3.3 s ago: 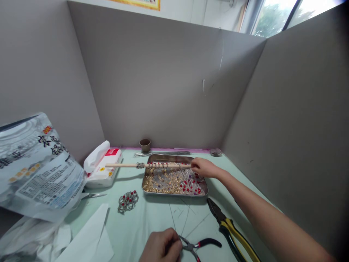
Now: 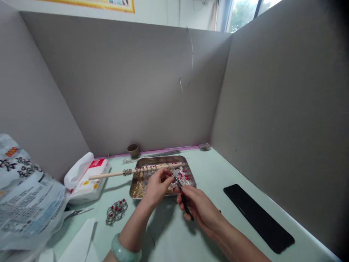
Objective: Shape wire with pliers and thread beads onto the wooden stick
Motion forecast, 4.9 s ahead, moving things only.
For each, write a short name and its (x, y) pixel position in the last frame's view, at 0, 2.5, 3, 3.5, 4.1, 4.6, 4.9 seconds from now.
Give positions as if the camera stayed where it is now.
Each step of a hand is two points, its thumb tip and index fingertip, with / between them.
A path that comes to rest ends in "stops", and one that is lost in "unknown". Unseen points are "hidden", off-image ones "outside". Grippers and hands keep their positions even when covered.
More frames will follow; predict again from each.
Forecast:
small pliers with black and red handles: (181, 191) hidden hidden outside stops
black-handled scissors: (74, 213) hidden hidden (116, 218) (193, 225) (202, 224) (203, 224)
left hand: (175, 177)/(172, 176) (81, 215)/(88, 212) (85, 209)/(94, 203) (103, 186)/(102, 187) (179, 190)/(177, 192) (169, 184)/(171, 184) (167, 184)/(168, 185)

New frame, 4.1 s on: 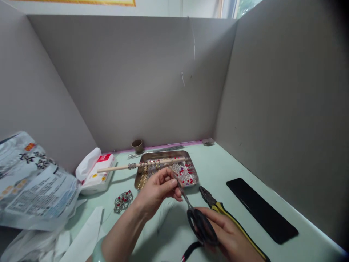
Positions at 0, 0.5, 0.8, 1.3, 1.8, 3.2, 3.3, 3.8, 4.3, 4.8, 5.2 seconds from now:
black-handled scissors: (193, 213) (202, 211) (204, 212) (193, 202) (188, 199) (184, 196) (183, 195) (184, 191) (185, 188) (192, 183) (217, 159)
left hand: (180, 181)/(178, 183) (172, 177)/(173, 177) (170, 177)/(171, 178) (175, 164)/(175, 167) (175, 165)/(171, 172) (174, 165)/(174, 172) (173, 165)/(173, 171) (175, 166)/(175, 172) (175, 167)/(175, 172) (177, 171)/(178, 175) (172, 171)/(175, 173)
right hand: (199, 214)/(188, 214) (201, 224)/(190, 208) (201, 214)/(193, 210) (193, 200)/(182, 205) (189, 201)/(181, 206) (181, 197)/(177, 199) (180, 199)/(177, 200) (180, 192)/(176, 195) (182, 184)/(177, 192) (196, 178)/(185, 184) (216, 165)/(215, 161)

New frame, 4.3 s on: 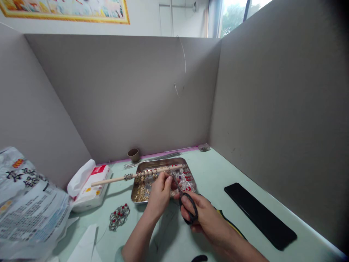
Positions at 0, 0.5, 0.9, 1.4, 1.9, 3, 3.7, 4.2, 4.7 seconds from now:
black-handled scissors: (183, 198) (189, 193) (214, 165) (221, 168) stops
thin silvery wire strand: (172, 175) (175, 176) (172, 177) (165, 175) (171, 177) (168, 159) (165, 162) (170, 165) (166, 165)
left hand: (172, 176)/(173, 181) (175, 180)/(176, 185) (170, 180)/(173, 183) (160, 180)/(166, 177) (164, 183)/(168, 181) (165, 159)/(166, 162) (156, 157)/(158, 160) (171, 170)/(174, 165) (158, 162)/(160, 161)
right hand: (180, 194)/(176, 202) (193, 187)/(183, 194) (213, 171)/(211, 167) (191, 175)/(187, 175) (185, 182)/(184, 182) (173, 161)/(171, 160) (175, 169)/(173, 169) (173, 166)/(170, 164) (177, 170)/(173, 170)

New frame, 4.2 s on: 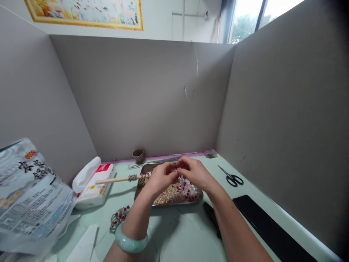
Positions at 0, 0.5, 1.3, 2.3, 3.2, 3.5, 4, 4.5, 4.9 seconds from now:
thin silvery wire strand: (177, 169) (171, 168) (175, 170) (172, 170) (170, 168) (172, 169) (172, 171) (168, 170) (174, 169)
left hand: (177, 174)/(181, 169) (164, 165)/(166, 164) (176, 174)/(177, 170) (169, 173)/(172, 167) (163, 164)/(164, 164) (171, 171)/(173, 165) (166, 168)/(169, 170) (163, 170)/(166, 166) (171, 170)/(173, 167)
right hand: (179, 170)/(176, 168) (183, 175)/(179, 174) (179, 173)/(175, 172) (178, 171)/(176, 171) (180, 173)/(178, 174) (176, 169)/(174, 172) (177, 175)/(174, 176) (177, 170)/(173, 171) (177, 169)/(169, 167)

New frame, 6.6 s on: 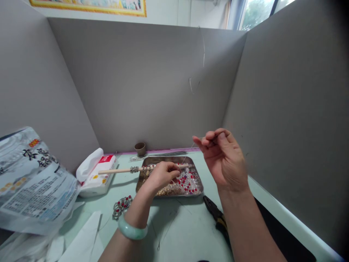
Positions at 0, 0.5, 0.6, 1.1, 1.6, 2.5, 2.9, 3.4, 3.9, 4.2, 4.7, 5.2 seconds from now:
thin silvery wire strand: (190, 148) (199, 145) (202, 145) (216, 143) (175, 160) (184, 161) (191, 159) (187, 152) (173, 159) (165, 183) (143, 216) hidden
left hand: (180, 173)/(180, 176) (170, 163)/(171, 166) (170, 164)/(171, 166) (170, 164)/(172, 168) (175, 160)/(175, 165) (187, 161)/(186, 169) (190, 166)/(189, 174) (173, 153)/(175, 160) (155, 142)/(160, 148) (159, 176)/(162, 183) (137, 216)/(142, 216) unknown
right hand: (220, 133)/(219, 134) (240, 136)/(235, 136) (245, 138)/(241, 137) (271, 136)/(269, 131) (178, 157)/(175, 159) (186, 148)/(186, 152) (195, 144)/(196, 148) (201, 147)/(201, 151) (183, 166)/(183, 171) (174, 190)/(173, 200) (152, 217)/(149, 220) (165, 200)/(164, 201)

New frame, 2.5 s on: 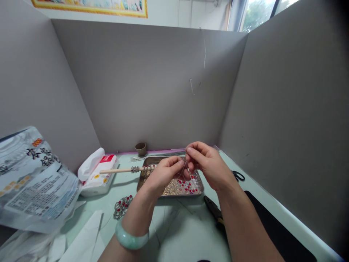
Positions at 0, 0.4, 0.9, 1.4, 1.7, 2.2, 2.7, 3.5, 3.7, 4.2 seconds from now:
thin silvery wire strand: (185, 161) (192, 159) (188, 152) (174, 159) (166, 183) (145, 215) hidden hidden hidden hidden
left hand: (189, 161)/(188, 169) (191, 166)/(190, 174) (174, 153)/(176, 160) (157, 142)/(162, 148) (161, 176)/(164, 182) (138, 215)/(144, 215) unknown
right hand: (187, 148)/(188, 152) (197, 144)/(197, 148) (203, 148)/(202, 151) (184, 166)/(184, 171) (176, 190)/(175, 200) (155, 216)/(151, 219) (167, 199)/(165, 201) (178, 184)/(175, 187) (175, 178)/(172, 184) (156, 184)/(159, 190)

